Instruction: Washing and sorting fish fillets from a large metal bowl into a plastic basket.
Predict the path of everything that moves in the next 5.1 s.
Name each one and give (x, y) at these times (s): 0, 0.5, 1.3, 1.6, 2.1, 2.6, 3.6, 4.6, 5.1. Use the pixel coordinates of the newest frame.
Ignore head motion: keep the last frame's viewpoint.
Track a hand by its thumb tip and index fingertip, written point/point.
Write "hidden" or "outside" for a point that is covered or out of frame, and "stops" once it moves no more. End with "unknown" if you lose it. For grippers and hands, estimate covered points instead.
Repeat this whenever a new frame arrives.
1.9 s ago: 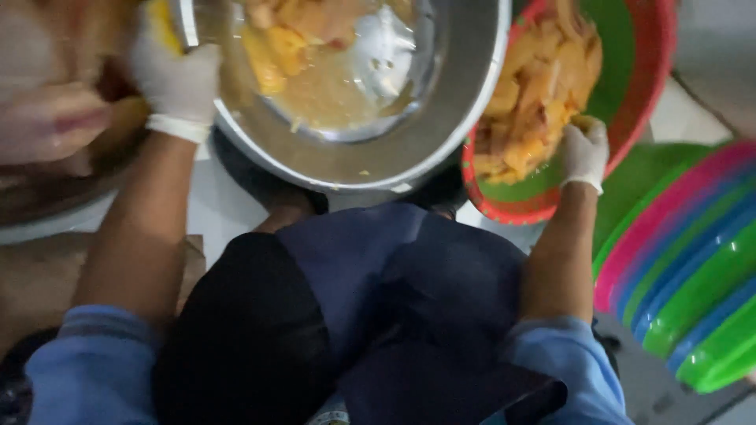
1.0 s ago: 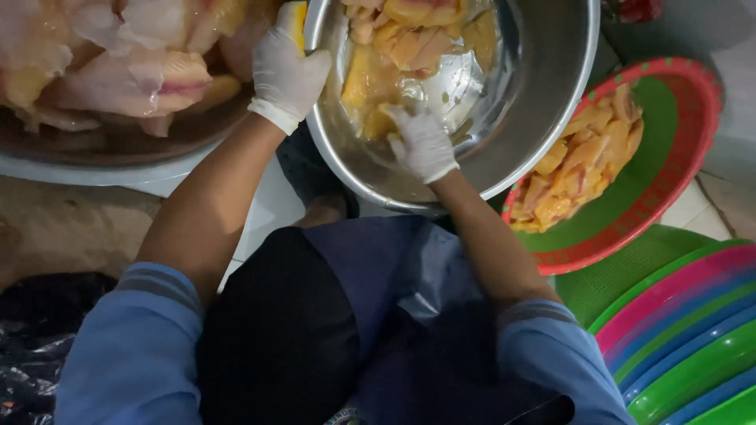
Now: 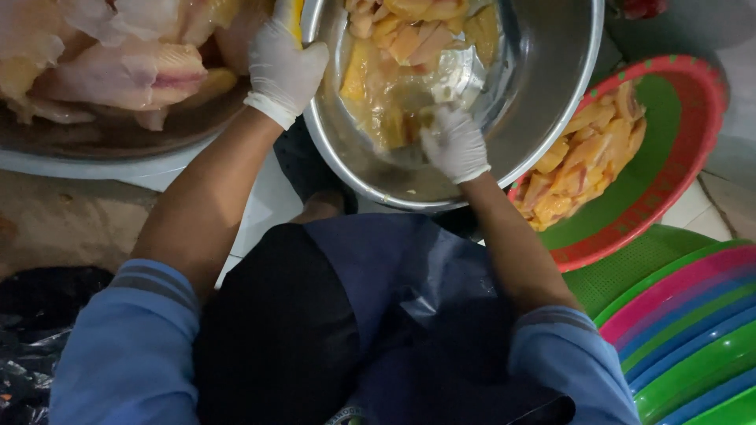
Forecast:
large steel bowl: (451, 59) (451, 64) (436, 64) (427, 62) (451, 64) stops
handful of yellow fish pieces: (404, 124) (378, 162) (529, 155) (611, 199) hidden hidden hidden hidden hidden
handful of yellow fish pieces: (354, 74) (354, 74) (354, 74) (354, 74) (358, 78) (400, 116) (359, 120) (365, 159) (372, 109)
left hand: (315, 46)/(305, 1) (309, 46)/outside (319, 31)/(309, 13) (308, 36)/(309, 12) (311, 45)/(306, 15) (313, 44)/outside (316, 46)/(304, 3) (309, 46)/(302, 18) (309, 48)/(302, 6)
right hand: (422, 131)/(421, 114) (373, 173)/(365, 154) (486, 156)/(465, 130) (583, 197)/(587, 184) (360, 98)/(365, 66) (416, 115)/(419, 84) (344, 138)/(341, 114) (374, 167)/(369, 151) (376, 125)/(368, 113)

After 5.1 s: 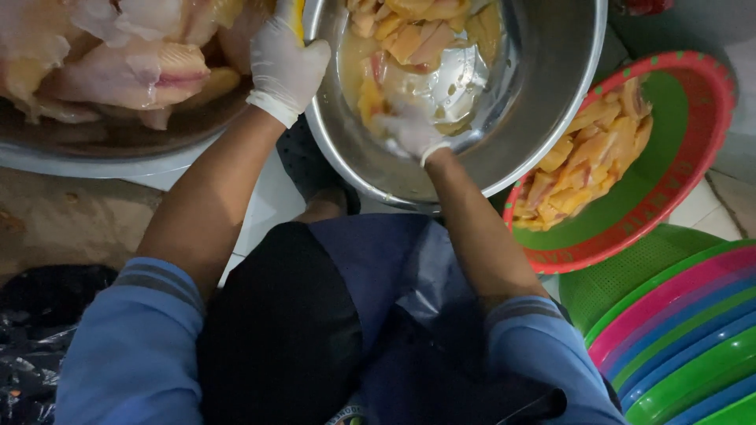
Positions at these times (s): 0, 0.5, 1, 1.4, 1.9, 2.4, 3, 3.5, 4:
large steel bowl: (455, 64) (455, 62) (454, 61) (456, 61) (427, 51) (424, 42) (418, 42) (444, 66) (455, 62)
handful of yellow fish pieces: (373, 106) (338, 98) (342, 121) (345, 134) (573, 184) (577, 211) hidden hidden hidden
left hand: (309, 45)/(302, 3) (311, 45)/(304, 4) (312, 42)/(302, 9) (309, 40)/(301, 7) (317, 36)/(312, 4) (324, 38)/(322, 11) (325, 41)/(318, 12) (319, 31)/(314, 5) (316, 41)/(309, 10)
right hand: (377, 123)/(369, 111) (340, 106)/(340, 93) (335, 143)/(333, 105) (348, 151)/(339, 129) (588, 177)/(591, 181) (605, 196)/(592, 180) (632, 207)/(640, 194) (524, 97)/(524, 67) (383, 106)/(382, 84)

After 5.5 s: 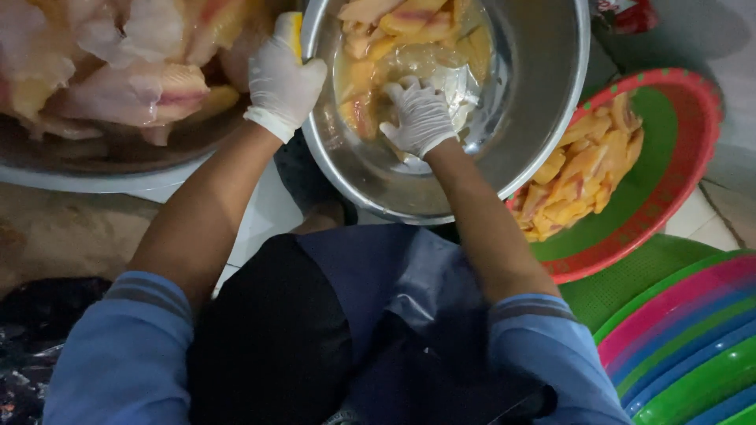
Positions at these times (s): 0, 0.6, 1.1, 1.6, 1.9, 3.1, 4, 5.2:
large steel bowl: (445, 77) (444, 75) (444, 76) (445, 78) (444, 76) (441, 75) (427, 60) (436, 75)
handful of yellow-pink fish pieces: (366, 116) (376, 109) (387, 116) (419, 121) (377, 123) (337, 145) (600, 226) hidden
pale fish slice: hidden hidden hidden hidden hidden (397, 131) (397, 131) (369, 176)
left hand: (307, 65)/(302, 30) (307, 62)/(301, 31) (305, 64)/(300, 32) (311, 61)/(303, 33) (309, 63)/(305, 29) (311, 61)/(303, 27) (327, 53)/(325, 26) (320, 39)/(308, 29)
right hand: (385, 126)/(392, 95) (368, 127)/(363, 98) (370, 131)/(379, 118) (439, 116)/(427, 103) (398, 117)/(409, 92) (322, 168)/(330, 123) (610, 226)/(623, 216) (375, 190)/(368, 182)

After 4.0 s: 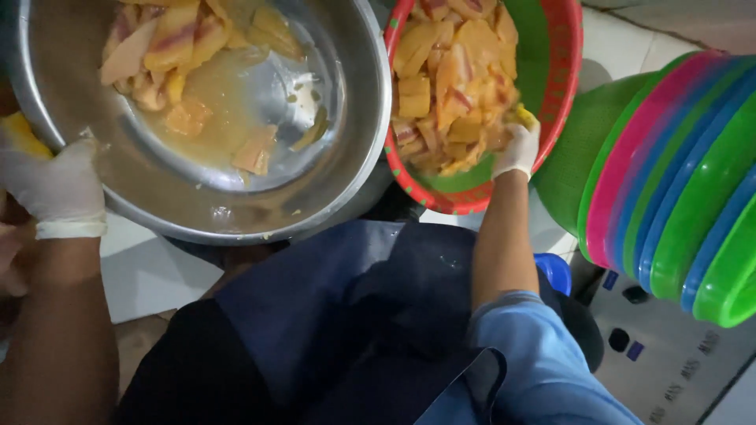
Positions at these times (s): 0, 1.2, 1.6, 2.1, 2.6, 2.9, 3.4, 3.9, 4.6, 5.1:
large steel bowl: (203, 78) (217, 88) (207, 89) (226, 87) (225, 89) (221, 84) stops
pale fish slice: (255, 150) (239, 209) (286, 201) (418, 43) hidden hidden hidden hidden hidden hidden
handful of yellow-pink fish pieces: hidden hidden hidden hidden hidden (184, 147) (184, 147) (184, 147) (176, 157) (159, 166)
left hand: (88, 133)/(60, 111) (75, 123)/(53, 123) (79, 135)/(53, 118) (89, 137)/(58, 118) (91, 138)/(62, 123) (90, 142)/(55, 118) stops
right hand: (503, 123)/(512, 105) (224, 228)/(223, 221) (283, 205)/(261, 205) (395, 63)/(390, 47) (197, 112)/(171, 74) (231, 114)/(207, 85) (204, 119)/(196, 99) (201, 103)/(182, 64) (196, 148)/(176, 126) (152, 156)/(138, 142)

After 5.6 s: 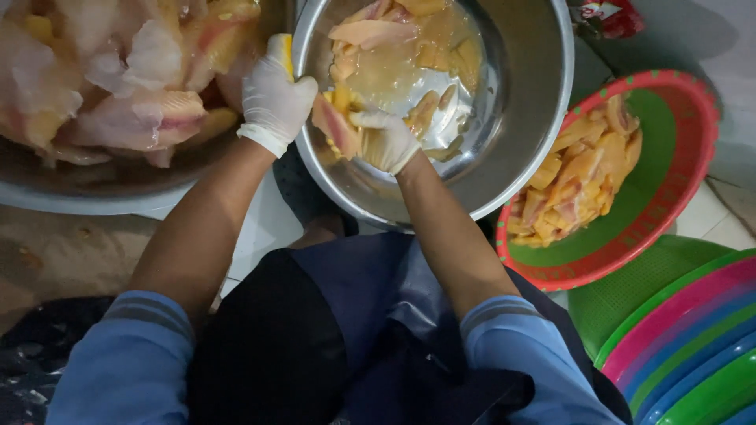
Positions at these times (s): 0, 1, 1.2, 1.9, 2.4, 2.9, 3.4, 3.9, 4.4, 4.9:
large steel bowl: (432, 90) (427, 93) (431, 96) (435, 86) (434, 86) (431, 86) (433, 91) (413, 86) (425, 91) (432, 88)
handful of orange fish pieces: hidden (372, 135) (353, 137) (381, 114) (338, 111) (335, 159) (373, 187) (613, 192) hidden hidden
handful of yellow fish strips: hidden hidden hidden hidden (422, 125) (422, 125) (422, 125) (422, 125) (422, 125) (375, 118)
right hand: (355, 118)/(333, 103) (572, 143)/(573, 124) (390, 150)/(371, 126) (389, 132)/(386, 95) (331, 118)/(346, 99) (329, 179)/(324, 145) (373, 194)/(363, 174) (599, 208)/(617, 191) (520, 133)/(520, 112) (378, 125)/(380, 92)

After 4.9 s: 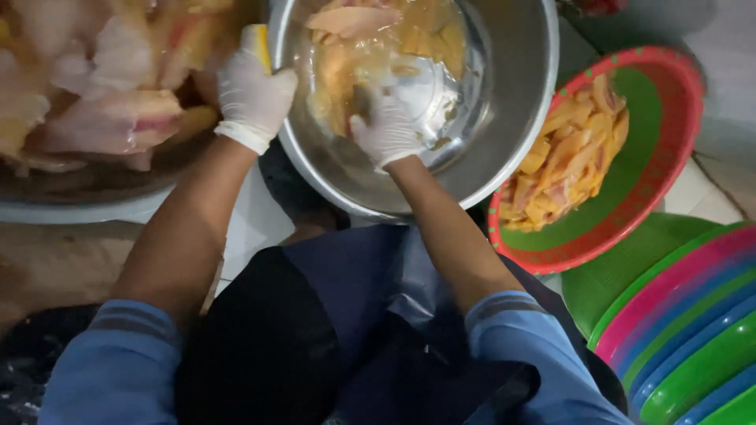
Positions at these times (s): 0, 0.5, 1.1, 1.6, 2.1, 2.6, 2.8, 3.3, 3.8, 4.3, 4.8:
large steel bowl: (413, 76) (413, 74) (415, 80) (412, 86) (391, 69) (406, 76) (412, 79) (418, 75) stops
handful of yellow fish strips: (358, 109) (344, 108) (326, 156) (399, 157) (603, 183) hidden hidden hidden hidden hidden hidden
left hand: (281, 75)/(268, 48) (281, 75)/(268, 47) (284, 74)/(269, 46) (287, 76)/(273, 51) (282, 70)/(269, 44) (290, 54)/(273, 43) (281, 69)/(268, 48) (283, 71)/(266, 30) stops
right hand: (361, 116)/(361, 82) (330, 120)/(340, 83) (322, 185)/(318, 156) (427, 156)/(387, 127) (627, 173)/(626, 162) (584, 105)/(588, 74) (407, 83)/(402, 60) (359, 82)/(363, 63) (321, 136)/(311, 119) (376, 70)/(377, 41) (352, 76)/(354, 60)

